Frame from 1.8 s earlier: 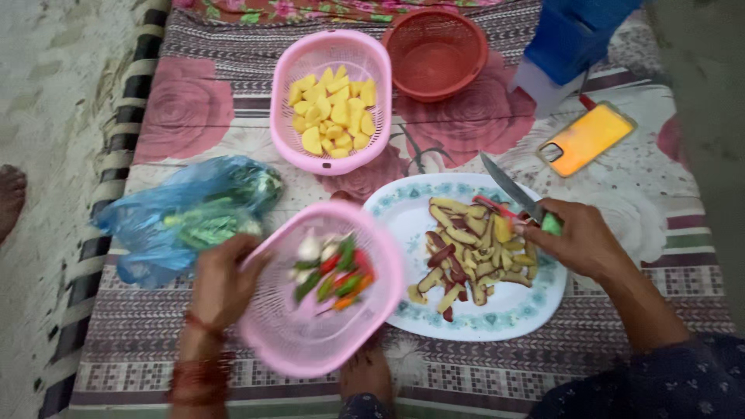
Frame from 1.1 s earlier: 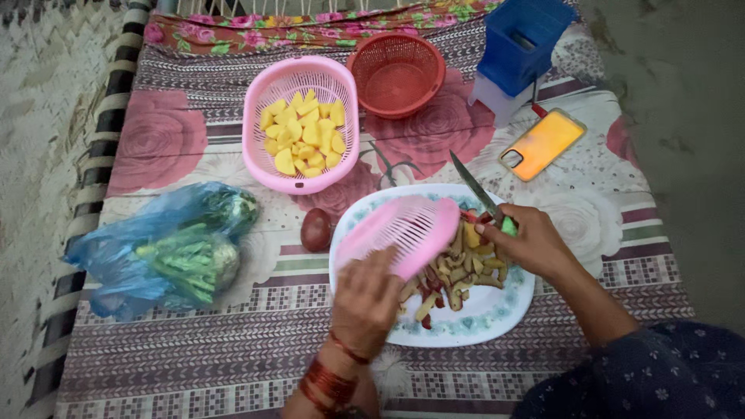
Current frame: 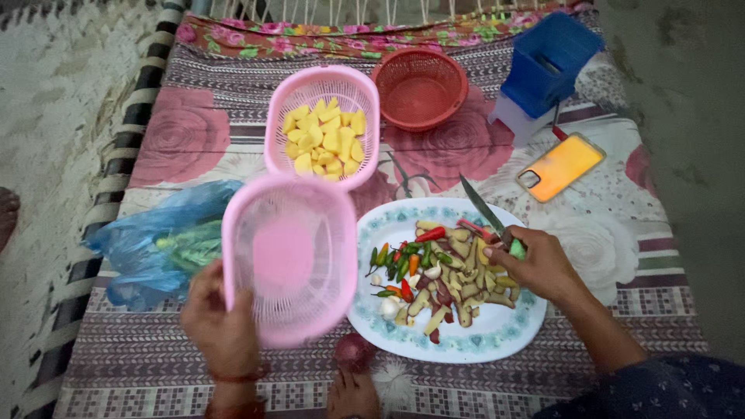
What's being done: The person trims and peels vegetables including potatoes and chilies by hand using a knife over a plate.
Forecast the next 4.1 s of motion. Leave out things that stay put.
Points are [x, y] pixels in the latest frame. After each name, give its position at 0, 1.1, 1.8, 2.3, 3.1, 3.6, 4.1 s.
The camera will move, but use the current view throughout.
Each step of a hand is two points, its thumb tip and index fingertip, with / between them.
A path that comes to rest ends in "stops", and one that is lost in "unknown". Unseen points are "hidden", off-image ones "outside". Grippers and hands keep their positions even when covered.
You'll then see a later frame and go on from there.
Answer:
pink plastic colander basket: [290, 258] [279, 311] stops
green-handled knife: [492, 218] [470, 230] [476, 227] [480, 226] [485, 219] [476, 225] [483, 219]
large red chili: [431, 234] [431, 234] [432, 233] [461, 246] [472, 236] [462, 247] hidden
left hand: [247, 290]/[229, 267] [249, 300]/[224, 278] [423, 243]/[426, 231] [467, 258]/[459, 246] [435, 261]/[445, 246] [441, 248]/[451, 241] [440, 197]/[445, 200]
right hand: [486, 252]/[500, 253] [470, 263]/[485, 260] [477, 262]/[491, 253] [473, 266]/[464, 246] [475, 254]/[476, 249] [464, 265]/[467, 247] [466, 259]/[477, 245]

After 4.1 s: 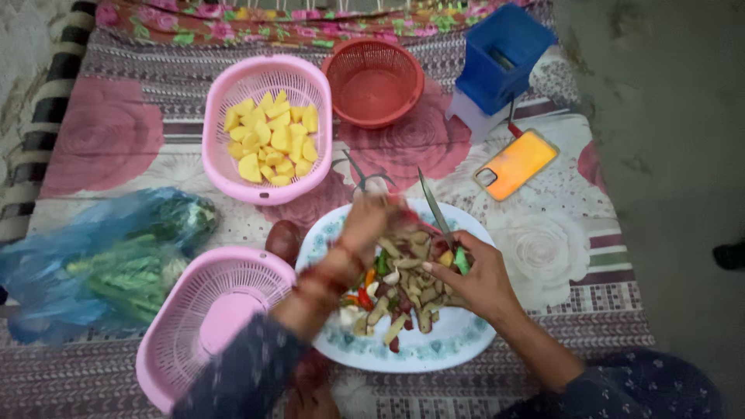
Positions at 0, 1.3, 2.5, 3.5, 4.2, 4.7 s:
green-handled knife: [443, 226] [436, 242] [449, 253] [452, 272] [458, 257] [452, 262]
left hand: [401, 201]/[406, 204] [398, 282]/[378, 267] [416, 289]/[405, 284] [423, 298]/[412, 249] [431, 298]/[420, 294] [356, 264]/[349, 261]
right hand: [427, 268]/[439, 252] [436, 271]/[436, 256] [426, 275]/[424, 270] [421, 283]/[426, 271] [433, 266]/[432, 263] [425, 275]/[420, 267]

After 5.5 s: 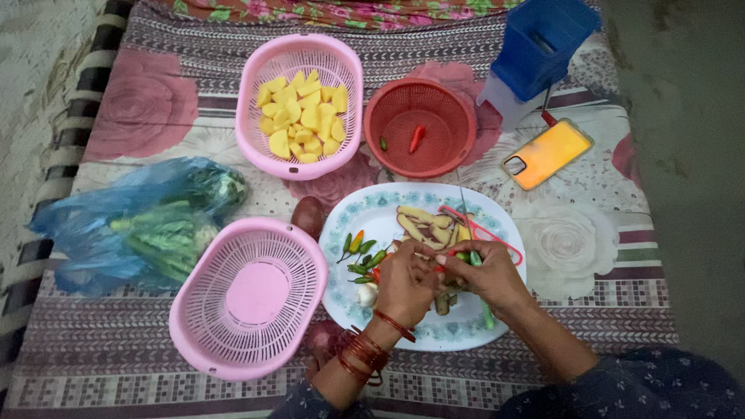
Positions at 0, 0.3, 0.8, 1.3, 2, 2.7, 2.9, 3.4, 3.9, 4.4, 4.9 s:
green-handled knife: [473, 250] [488, 256] [490, 243] [477, 248] [485, 244] [476, 251] [470, 250] [467, 255] [479, 245] [477, 143] [514, 206]
yellow-green chili: [356, 241] [356, 241] [356, 241] [356, 241] [356, 241] [356, 241] [356, 241] [356, 241] [364, 240] [371, 239] [379, 238]
left hand: [439, 274]/[433, 257] [439, 270]/[431, 256] [389, 258]/[378, 254] [401, 244]/[389, 246] [423, 253]/[412, 247] [426, 265]/[428, 260] [431, 257]/[432, 257] [437, 267]/[439, 259] [375, 245]/[362, 237] [371, 256]/[363, 240] [389, 247]/[382, 235]
right hand: [440, 258]/[443, 256] [452, 252]/[452, 246] [465, 246]/[466, 251] [445, 265]/[442, 256] [456, 245]/[452, 246] [444, 257]/[439, 252] [440, 267]/[435, 259] [442, 270]/[442, 274] [449, 254]/[450, 257] [441, 140]/[445, 152] [480, 208]/[476, 199]

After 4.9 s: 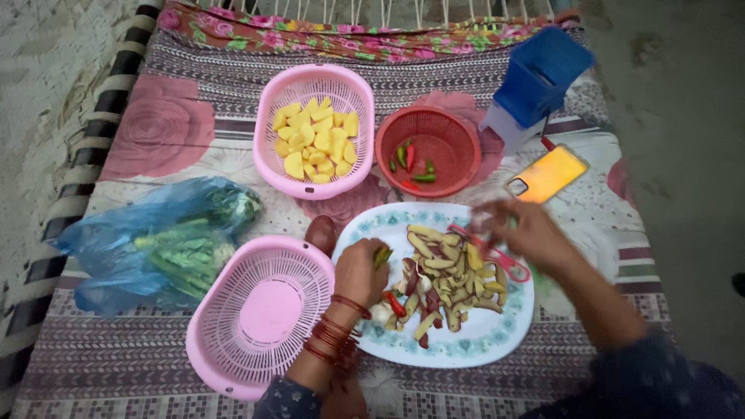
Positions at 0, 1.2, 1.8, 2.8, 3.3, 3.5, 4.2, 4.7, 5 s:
green-handled knife: [510, 221] [488, 269] [480, 280] [501, 262] [478, 277] [473, 279] [469, 280] [477, 273] [479, 276]
yellow-green chili: [382, 255] hidden [441, 272] hidden hidden hidden hidden hidden hidden
orange chili: [384, 267] [384, 267] [384, 267] [391, 256] [394, 252] [415, 256] [433, 273] hidden hidden
left hand: [391, 263]/[384, 252] [438, 277]/[437, 275] [452, 282]/[444, 262] [401, 268]/[403, 269] [394, 261]/[387, 254] [410, 264]/[414, 254] [453, 288]/[439, 272] [447, 284]/[437, 286] [446, 275]/[439, 277]
right hand: [478, 223]/[474, 215] [473, 256]/[464, 268] [451, 269]/[449, 270] [479, 254]/[472, 253] [456, 277]/[448, 275] [449, 277]/[440, 274] [450, 273]/[442, 290] [451, 272]/[447, 279] [451, 270]/[446, 270]

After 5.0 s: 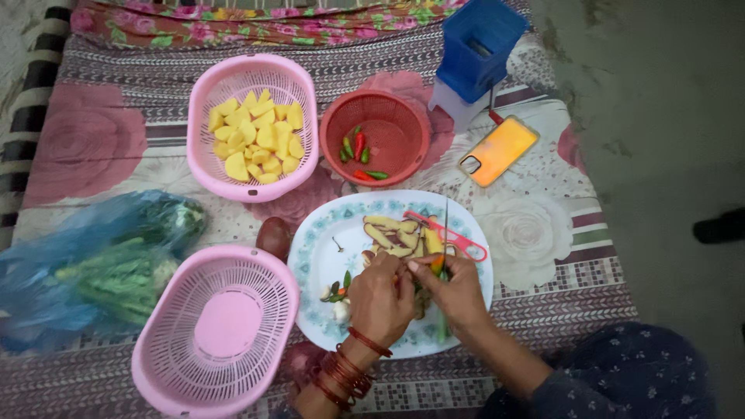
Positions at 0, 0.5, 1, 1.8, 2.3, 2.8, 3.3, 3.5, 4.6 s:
green-handled knife: [443, 268] [457, 265] [449, 269] [426, 152] [412, 242] [441, 270] [450, 274] [425, 259] [425, 256]
orange chili: hidden hidden [403, 261] [379, 133] [366, 124] stops
left hand: [408, 272]/[401, 274] [399, 280]/[401, 265] [408, 273]/[407, 246] [341, 287]/[348, 275] [351, 267]/[355, 258] [396, 276]/[396, 264] [403, 284]/[401, 271] [406, 286]/[401, 280] [399, 288]/[404, 280]
right hand: [415, 265]/[411, 265] [441, 248]/[431, 257] [422, 260]/[414, 257] [403, 131]/[398, 134] [420, 270]/[416, 249] [409, 286]/[409, 274] [421, 277]/[418, 272] [417, 282]/[421, 273] [412, 285]/[421, 277]

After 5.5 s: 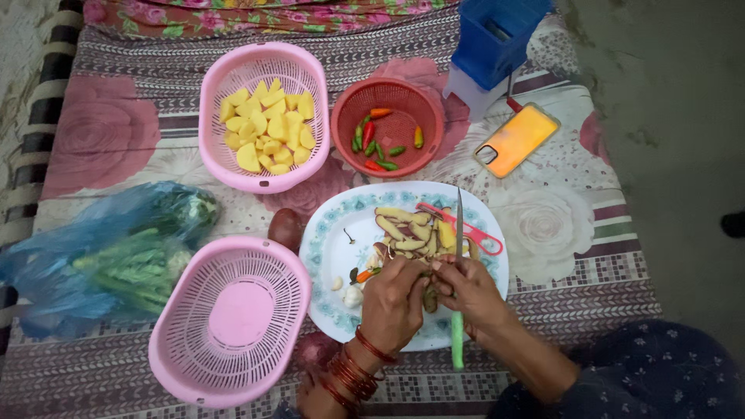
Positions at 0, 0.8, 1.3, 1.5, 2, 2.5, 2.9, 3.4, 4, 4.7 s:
green-handled knife: [459, 275] [447, 233] [437, 236] [423, 236] [418, 235] [439, 243] [450, 255] [465, 244] [462, 155] [428, 231]
orange chili: [364, 276] [364, 276] [364, 276] [364, 276] [350, 261] [407, 269] [416, 268] [422, 251] [420, 126] [387, 131]
left hand: [422, 279]/[425, 267] [391, 187]/[393, 173] [338, 227]/[337, 219] [352, 277]/[352, 274] [357, 262]/[352, 256] [403, 281]/[408, 263] [404, 275]/[400, 281] [384, 248]/[389, 268] [381, 291]/[373, 277] [349, 259]/[351, 252]
right hand: [435, 265]/[435, 270] [440, 256]/[454, 260] [440, 263]/[442, 230] [439, 263]/[429, 228] [421, 268]/[425, 234] [417, 266]/[421, 258] [423, 260]/[429, 261] [436, 254]/[440, 258] [429, 154]/[435, 136] [424, 272]/[429, 261]

